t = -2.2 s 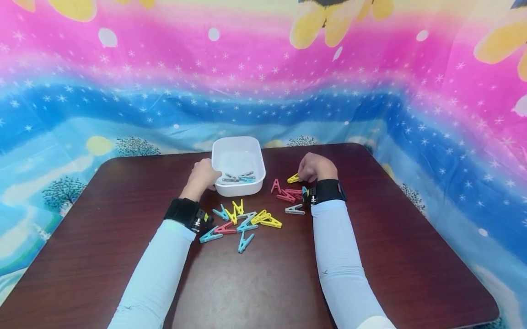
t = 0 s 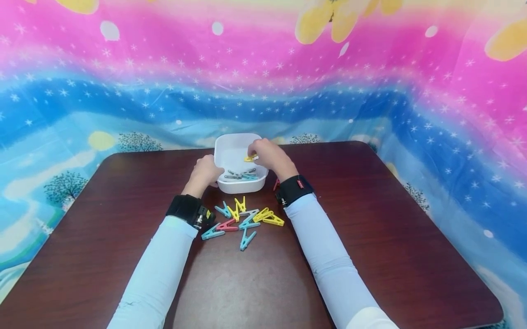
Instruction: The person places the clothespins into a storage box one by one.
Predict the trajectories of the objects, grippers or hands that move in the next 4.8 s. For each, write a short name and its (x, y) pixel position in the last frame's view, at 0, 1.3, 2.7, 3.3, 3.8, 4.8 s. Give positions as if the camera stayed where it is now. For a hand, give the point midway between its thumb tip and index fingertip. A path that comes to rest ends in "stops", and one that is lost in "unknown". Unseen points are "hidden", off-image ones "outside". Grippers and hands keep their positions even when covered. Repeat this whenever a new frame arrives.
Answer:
red clothespin: (277, 184) (277, 184) (275, 179) (275, 176) (275, 174) (272, 152)
right hand: (254, 160) (265, 155) (281, 179) (280, 176) (281, 176) (276, 155)

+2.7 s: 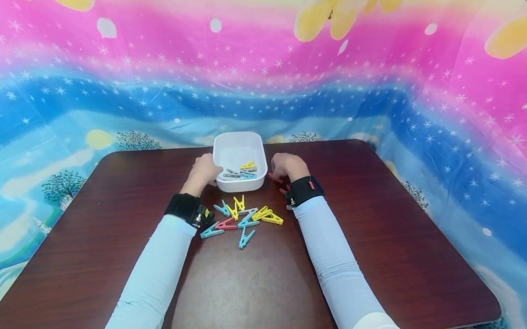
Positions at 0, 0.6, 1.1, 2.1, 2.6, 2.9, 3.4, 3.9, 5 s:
red clothespin: (274, 177) (274, 175) (274, 173) (271, 151) (240, 152) (236, 157) (233, 169) stops
right hand: (280, 178) (279, 175) (280, 174) (275, 154) (240, 155) (235, 160) (233, 165) (238, 159) (310, 189)

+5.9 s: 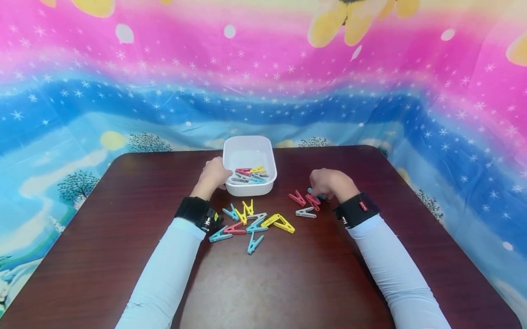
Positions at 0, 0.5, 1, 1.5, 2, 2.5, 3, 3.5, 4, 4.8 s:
light blue clothespin: (313, 192) (313, 191) (313, 188) (291, 158) (259, 150) (253, 162) (256, 166) stops
right hand: (316, 194) (316, 192) (317, 191) (295, 160) (263, 153) (257, 162) (255, 163) (270, 145) (301, 165) (316, 198)

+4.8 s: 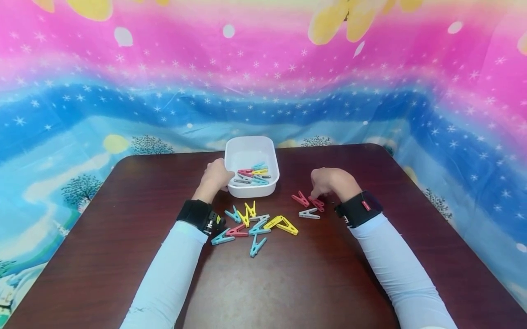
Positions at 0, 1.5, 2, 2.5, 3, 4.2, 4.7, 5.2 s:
red clothespin: (317, 203) (316, 197) (314, 193) (313, 193) (314, 193) (248, 153) (239, 163) (241, 169)
right hand: (319, 199) (321, 201) (318, 196) (319, 196) (320, 196) (253, 157) (243, 165) (240, 164)

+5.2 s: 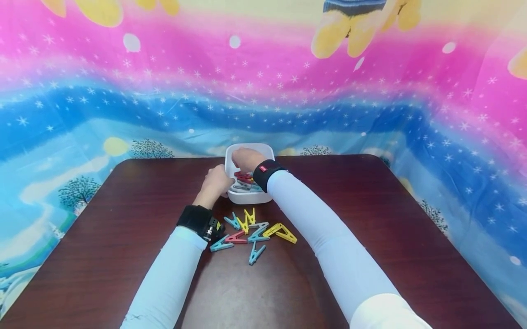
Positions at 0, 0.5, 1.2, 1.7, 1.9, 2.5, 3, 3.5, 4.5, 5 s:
red clothespin: (300, 207) (300, 207) (300, 207) (300, 207) (302, 209) (300, 205) (294, 195) (292, 195) (296, 191) (288, 156)
right hand: (241, 170) (246, 165) (288, 161) (301, 198) (302, 206) (304, 207) (298, 198) (294, 197) (298, 192) (288, 160)

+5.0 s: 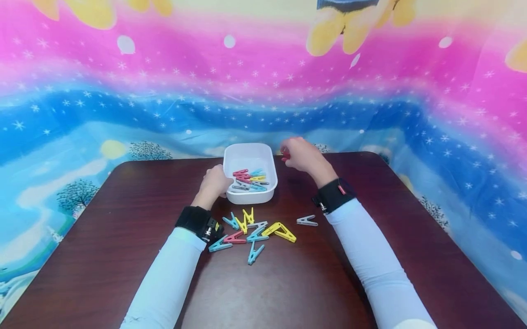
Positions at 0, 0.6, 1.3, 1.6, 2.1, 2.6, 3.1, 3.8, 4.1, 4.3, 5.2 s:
red clothespin: (285, 155) (250, 157) (248, 166) (250, 168) stops
gray clothespin: (307, 221) (307, 221) (307, 221) (307, 221) (307, 221) (307, 221) (307, 221) (307, 221) (307, 221) (305, 220) (297, 206)
right hand: (285, 159) (253, 156) (247, 161) (248, 161) (251, 157) (252, 154) (271, 164) (303, 208) (309, 220) (306, 219) (299, 208)

